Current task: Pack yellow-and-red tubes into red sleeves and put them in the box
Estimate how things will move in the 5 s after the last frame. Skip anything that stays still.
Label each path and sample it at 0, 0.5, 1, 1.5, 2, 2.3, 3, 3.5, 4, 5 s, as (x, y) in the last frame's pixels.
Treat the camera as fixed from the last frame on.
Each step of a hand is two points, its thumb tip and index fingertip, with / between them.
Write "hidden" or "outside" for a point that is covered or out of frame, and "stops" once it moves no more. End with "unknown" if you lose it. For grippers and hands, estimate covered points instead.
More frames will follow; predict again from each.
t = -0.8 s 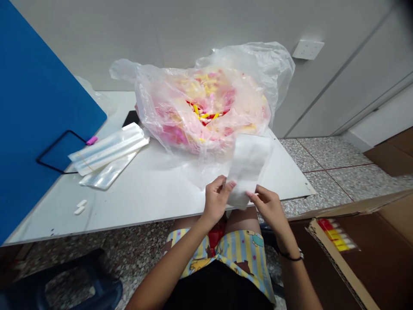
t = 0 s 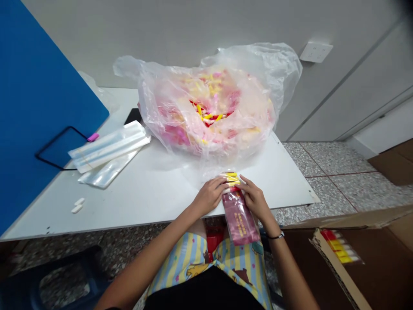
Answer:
dark red sleeve in clear wrapper: (238, 209) (238, 211) (234, 202) (233, 200) (229, 199) (228, 198) (217, 198) stops
red-capped white tube: hidden hidden hidden hidden (277, 141) (257, 171) (258, 176) (263, 183) (245, 191) (246, 192)
yellow-capped white tube: hidden hidden hidden (218, 112) (276, 129) (251, 168) (248, 173) (242, 173) stops
yellow-capped white tube: hidden hidden hidden hidden (261, 145) (257, 159) (252, 181) (250, 173) stops
left hand: (223, 193)/(231, 186) (233, 196)/(230, 182) (227, 190)/(226, 177) (216, 190)/(221, 183) (217, 216)/(217, 197) (234, 216)/(235, 196) (230, 210)/(223, 186) (237, 208)/(237, 181) stops
right hand: (247, 192)/(235, 186) (225, 133)/(217, 128) (208, 128)/(209, 119) (222, 120)/(228, 117) (260, 133)/(265, 137) (248, 171)/(254, 174) (249, 174)/(253, 171) (257, 176)/(264, 176) (247, 180)/(247, 180) (246, 184)/(244, 183)

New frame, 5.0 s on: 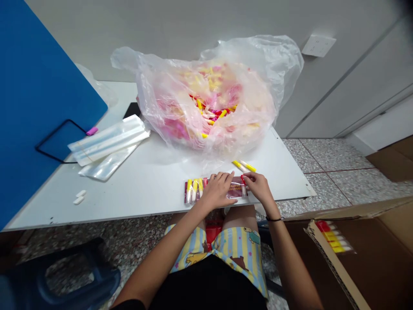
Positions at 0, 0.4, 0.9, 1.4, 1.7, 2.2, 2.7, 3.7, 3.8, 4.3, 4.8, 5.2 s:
left hand: (236, 200)/(235, 173) (237, 200)/(235, 174) (237, 200)/(235, 174) (238, 201)/(236, 175) (240, 178)/(245, 171) (239, 171)/(239, 175) (242, 174)/(241, 176) (241, 175)/(238, 175) (241, 175)/(238, 175) (242, 175)/(239, 175) (238, 170)/(242, 172) (237, 171)/(242, 171)
right hand: (244, 177)/(242, 176) (245, 178)/(244, 181) (242, 184)/(244, 180) (239, 183)/(243, 177) (240, 180)/(246, 174) (246, 179)/(247, 173) (245, 180)/(241, 171) (240, 185)/(242, 177) (240, 184)/(242, 177) (243, 184)/(242, 177) (240, 183)/(242, 174) (240, 180)/(241, 176)

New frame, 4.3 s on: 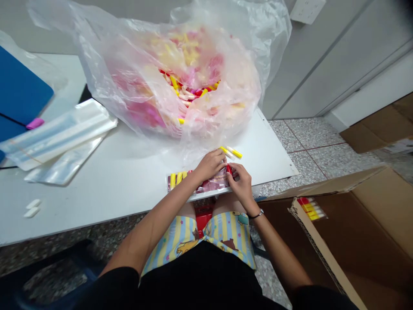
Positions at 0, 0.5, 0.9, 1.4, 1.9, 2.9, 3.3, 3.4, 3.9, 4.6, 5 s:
red-capped white tube: (229, 173) (229, 171) (229, 172) (228, 173) (227, 174) (226, 173) (225, 175) (225, 175) (223, 176) (219, 178) (218, 177)
yellow-capped white tube: (226, 152) (226, 152) (226, 152) (226, 152) (226, 152) (226, 152) (226, 152) (226, 152) (226, 152) (224, 151) (233, 160)
right hand: (229, 173)/(228, 165) (226, 172)/(228, 162) (226, 169)/(227, 164) (227, 170)/(227, 163) (227, 173)/(227, 167) (228, 170)/(227, 172) (229, 170)/(230, 171) (228, 172)/(231, 171) (225, 172)/(229, 161) (228, 154)/(226, 152) (232, 164)/(232, 152)

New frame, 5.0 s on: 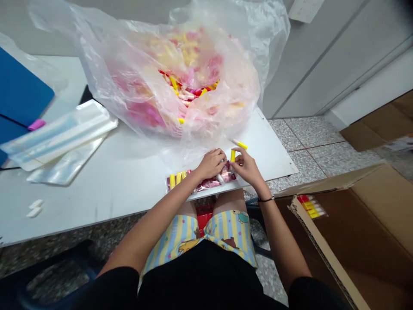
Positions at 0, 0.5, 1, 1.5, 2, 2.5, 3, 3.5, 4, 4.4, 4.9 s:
yellow-capped white tube: (233, 158) (228, 170) (227, 168) (226, 169) (224, 168) (225, 168) (224, 168) (223, 170) (223, 170) (221, 171) (219, 174)
left hand: (224, 161)/(226, 164) (222, 160)/(226, 162) (224, 159)/(227, 161) (222, 159)/(226, 160) (221, 158)/(225, 159) (220, 159)/(226, 162) (219, 158)/(226, 157) (219, 158)/(226, 156) (219, 158)/(226, 156) stops
right hand: (232, 163)/(232, 150) (228, 163)/(224, 164) (226, 166)/(225, 161) (226, 166)/(225, 160) (224, 166)/(222, 161) (222, 167)/(225, 168) (224, 162)/(224, 160) (224, 159)/(225, 160) (222, 162)/(223, 159) (221, 159)/(222, 160) (225, 176)/(226, 167)

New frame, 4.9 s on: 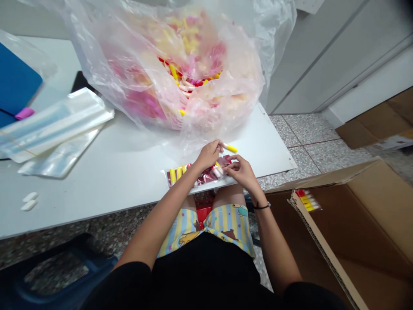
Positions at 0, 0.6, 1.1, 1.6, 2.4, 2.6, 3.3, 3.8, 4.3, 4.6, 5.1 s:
dark red sleeve in clear wrapper: (201, 173) (198, 175) (198, 175) (199, 168) (193, 171) (192, 171) (191, 172) (182, 170) (182, 171) (181, 172) (187, 175)
yellow-capped white tube: (219, 168) (216, 165) (213, 163) (212, 167) (211, 174) (209, 174) (202, 168) (196, 165) (192, 165) hidden hidden
yellow-capped white tube: (229, 147) (229, 147) (229, 147) (229, 147) (229, 147) (229, 147) (229, 147) (229, 147) (229, 147) (223, 147) (230, 161)
left hand: (218, 149)/(225, 147) (225, 174)/(225, 161) (220, 179)/(221, 159) (220, 180)/(226, 158) (216, 185)/(216, 161) (214, 182)/(216, 163) (218, 195)/(220, 165) (207, 194)/(213, 162) (212, 190)/(213, 161) (205, 187)/(210, 159) (219, 182)/(213, 158)
right hand: (226, 170)/(227, 162) (225, 168)/(228, 169) (225, 171)/(227, 170) (223, 182)/(222, 171) (218, 184)/(215, 179) (217, 183)/(212, 182) (230, 175)/(227, 171) (225, 182)/(221, 179) (228, 165)/(224, 159) (229, 151)/(223, 142) (231, 160)/(236, 152)

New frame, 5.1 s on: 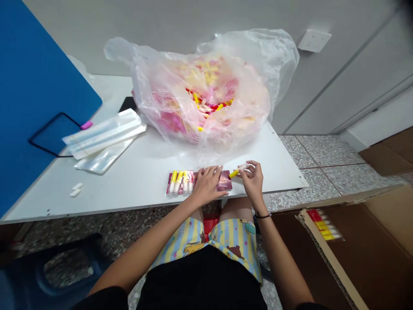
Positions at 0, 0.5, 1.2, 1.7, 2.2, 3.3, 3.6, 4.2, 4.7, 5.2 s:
dark red sleeve in clear wrapper: (199, 182) (199, 181) (198, 181) (199, 181) (199, 182) (197, 182) (198, 181) (217, 172) (252, 176) (229, 198)
red-capped white tube: hidden hidden hidden hidden hidden hidden hidden (216, 173) (255, 172) (233, 198)
yellow-capped white tube: hidden hidden hidden hidden hidden hidden hidden (221, 171) (259, 169) (234, 191)
yellow-capped white tube: (238, 171) (238, 172) (230, 178) (227, 179) (222, 177) (219, 176) (217, 175) (228, 168) (264, 163) (239, 182)
left hand: (228, 191)/(223, 168) (227, 191)/(223, 168) (228, 193)/(222, 167) (227, 192)/(222, 166) (227, 191)/(223, 166) (223, 186)/(220, 162) (217, 179)/(218, 162) (206, 175)/(210, 166) (178, 178)/(182, 174) (233, 185)/(235, 174)
right hand: (239, 170)/(244, 164) (234, 178)/(235, 165) (227, 176)/(230, 167) (231, 171)/(229, 174) (226, 173)/(224, 169) (223, 171)/(223, 175) (221, 172)/(222, 175) (233, 175)/(230, 175) (269, 160)/(267, 161) (246, 176)/(241, 175)

